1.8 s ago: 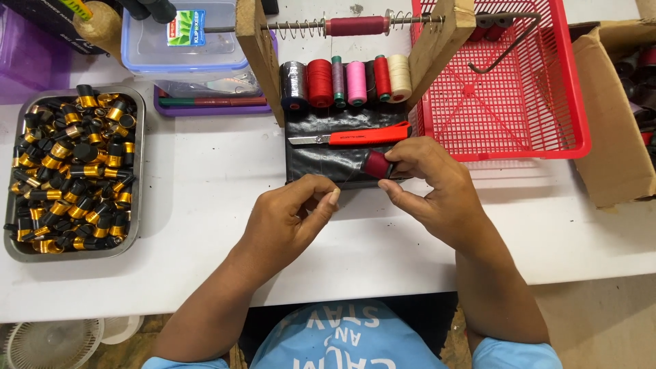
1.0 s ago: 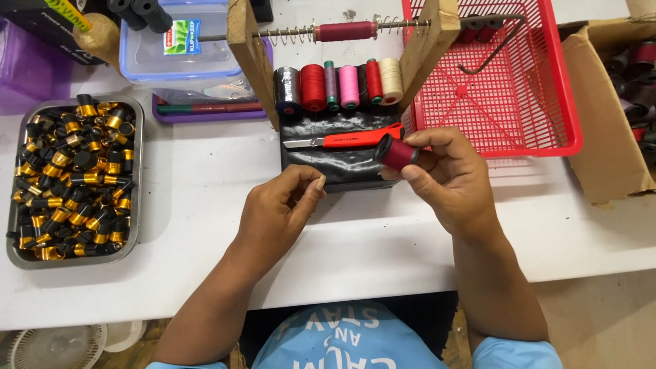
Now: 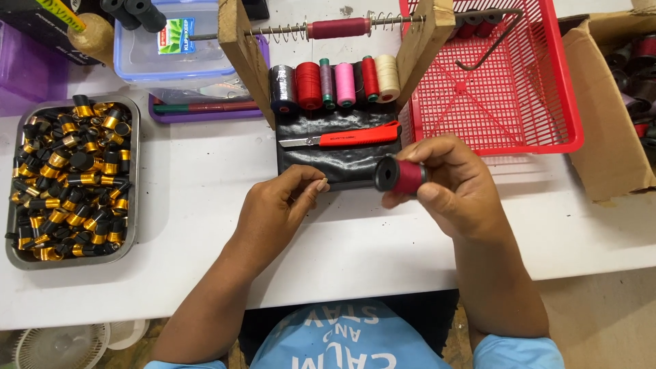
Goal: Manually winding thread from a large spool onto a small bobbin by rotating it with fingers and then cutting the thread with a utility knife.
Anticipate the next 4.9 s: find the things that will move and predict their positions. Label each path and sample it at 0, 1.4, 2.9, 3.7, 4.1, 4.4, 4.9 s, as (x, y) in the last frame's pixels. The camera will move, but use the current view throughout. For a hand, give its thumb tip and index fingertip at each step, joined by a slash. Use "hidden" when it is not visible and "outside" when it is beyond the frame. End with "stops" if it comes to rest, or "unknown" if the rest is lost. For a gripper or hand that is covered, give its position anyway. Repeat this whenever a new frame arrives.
small black bobbin with maroon thread: (402, 176) (383, 149) (365, 173) (377, 156) (371, 170) (371, 175) (364, 236)
left hand: (321, 184)/(323, 180) (326, 195)/(331, 193) (308, 187)/(313, 191) (333, 197)/(336, 195) (334, 199)/(339, 191) (336, 198)/(344, 184) (319, 183)/(326, 166)
right hand: (422, 188)/(415, 158) (389, 167)/(398, 141) (369, 191)/(369, 162) (387, 175)/(393, 145) (384, 186)/(382, 158) (386, 190)/(380, 164) (379, 239)/(363, 214)

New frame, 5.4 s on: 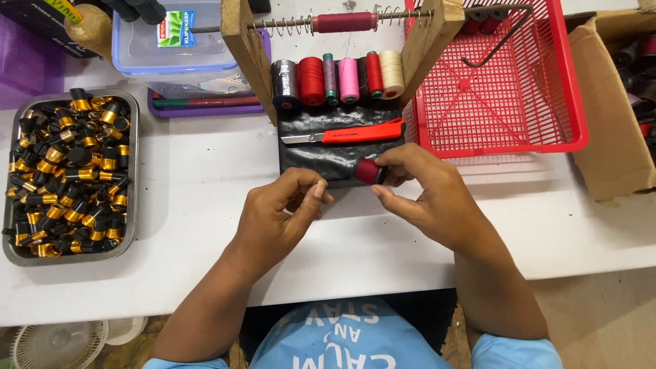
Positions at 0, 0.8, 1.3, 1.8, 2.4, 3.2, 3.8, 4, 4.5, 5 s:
small black bobbin with maroon thread: (369, 172) (374, 156) (375, 154) (378, 153) (371, 168) (369, 177) (348, 213) (347, 200) (358, 168) (369, 155)
left hand: (321, 186)/(327, 190) (331, 193)/(336, 194) (332, 192)/(337, 194) (332, 193)/(337, 193) (339, 196)/(344, 177) (340, 196)/(346, 186) (320, 177)/(330, 167) (319, 177)/(324, 166) (327, 188)/(326, 186) (330, 186)/(330, 182)
right hand: (374, 191)/(376, 160) (383, 175)/(387, 150) (384, 175)/(387, 149) (384, 172)/(391, 145) (383, 182)/(381, 158) (386, 183)/(374, 162) (365, 224)/(351, 200) (360, 214)/(351, 190) (367, 187)/(366, 161) (375, 174)/(382, 151)

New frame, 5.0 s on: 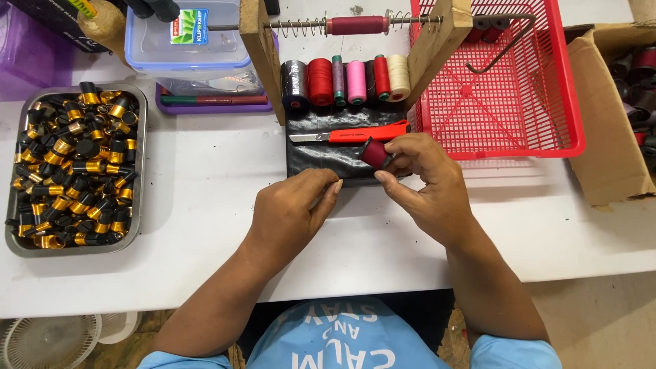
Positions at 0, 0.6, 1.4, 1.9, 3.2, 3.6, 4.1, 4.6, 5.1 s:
small black bobbin with maroon thread: (376, 154) (381, 159) (375, 174) (372, 172) (363, 194) (373, 192) (360, 188) (359, 194) (360, 196)
left hand: (337, 183)/(337, 179) (354, 200)/(345, 199) (341, 202)/(348, 215) (335, 202)/(358, 200) (305, 193)/(354, 163) (340, 194)/(357, 172) (350, 204)/(346, 161) (354, 210)/(349, 174) (356, 210)/(351, 176)
right hand: (381, 172)/(389, 150) (381, 176)/(387, 130) (370, 189)/(380, 158) (368, 191)/(363, 152) (377, 201)/(358, 180) (385, 204)/(370, 176) (370, 202)/(366, 172) (426, 165)/(389, 132) (342, 137)/(366, 158)

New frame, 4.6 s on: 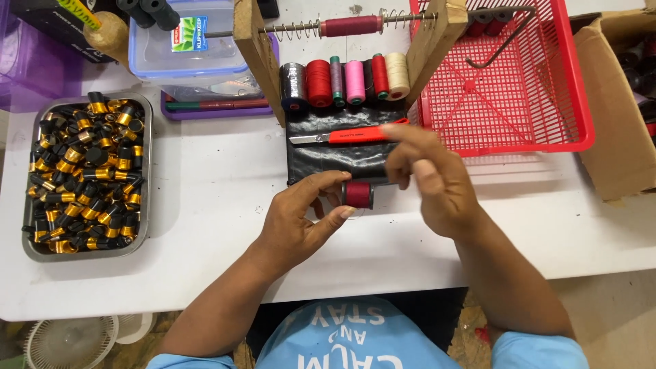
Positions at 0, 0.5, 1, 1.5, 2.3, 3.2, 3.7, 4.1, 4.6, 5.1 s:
small black bobbin with maroon thread: (357, 194) (357, 196) (366, 210) (364, 239) (359, 234) (346, 197) (331, 181) (361, 231) (363, 234) (359, 227)
left hand: (351, 210)/(346, 174) (352, 210)/(348, 176) (360, 230)/(356, 194) (357, 264)/(352, 222) (355, 249)/(350, 223) (337, 207)/(336, 189) (322, 187)/(325, 176) (357, 238)/(360, 215) (361, 245)/(362, 216) (354, 245)/(353, 208)
right hand: (421, 163)/(384, 131) (336, 138)/(362, 157) (370, 77)/(407, 108) (366, 76)/(399, 108) (360, 77)/(385, 109) (358, 229)/(349, 194) (357, 214)/(346, 213) (378, 179)/(366, 175) (383, 163)/(368, 159) (449, 200)/(446, 176)

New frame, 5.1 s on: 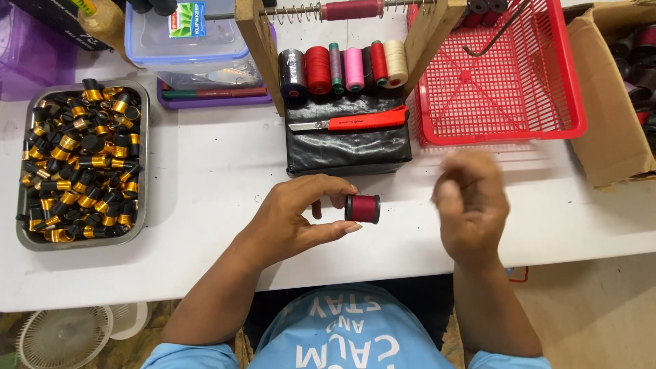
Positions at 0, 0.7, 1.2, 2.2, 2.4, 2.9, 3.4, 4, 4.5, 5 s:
small black bobbin with maroon thread: (362, 208) (382, 180) (377, 158) (347, 199) (349, 207) (349, 213) (345, 207) (344, 208) (341, 209) (343, 214)
left hand: (357, 226)/(356, 190) (362, 209)/(374, 187) (364, 214)/(367, 208) (321, 215)/(340, 185) (315, 212)/(339, 189) (338, 204)/(345, 206) (323, 225)/(319, 190) (338, 221)/(333, 188) (334, 226)/(332, 191) (335, 227)/(337, 196)
right hand: (449, 182)/(446, 159) (394, 200)/(395, 164) (387, 172)/(387, 149) (359, 209)/(352, 185) (362, 215)/(351, 193) (365, 220)/(351, 197) (360, 214)/(349, 190) (332, 163)/(348, 175) (327, 85)/(369, 113) (333, 71)/(367, 109)

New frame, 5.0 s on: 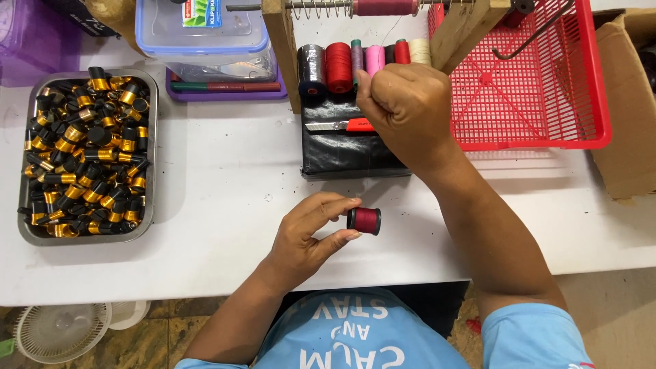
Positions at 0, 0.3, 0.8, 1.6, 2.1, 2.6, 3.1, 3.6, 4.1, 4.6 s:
small black bobbin with maroon thread: (364, 220) (367, 220) (360, 254) (344, 267) (360, 267) (380, 270) (376, 269) (338, 313) (330, 261) (350, 228)
red utility knife: (358, 125) (358, 125) (358, 125) (418, 219) (416, 263) (436, 285) (483, 250) (501, 186) (382, 129) (377, 138)
left hand: (355, 234)/(358, 202) (361, 234)/(362, 204) (358, 258)/(359, 236) (343, 283)/(338, 249) (356, 287)/(337, 248) (379, 281)/(390, 251) (375, 284)/(380, 256) (336, 324)/(350, 267) (328, 278)/(329, 240) (347, 244)/(345, 212)
right hand: (361, 70)/(396, 112) (359, 80)/(408, 113) (421, 116)/(415, 114) (427, 227)/(429, 211) (428, 256)/(424, 240) (442, 272)/(447, 252) (482, 250)/(494, 230) (500, 206)/(511, 185) (403, 139)/(399, 123) (393, 141)/(388, 125)

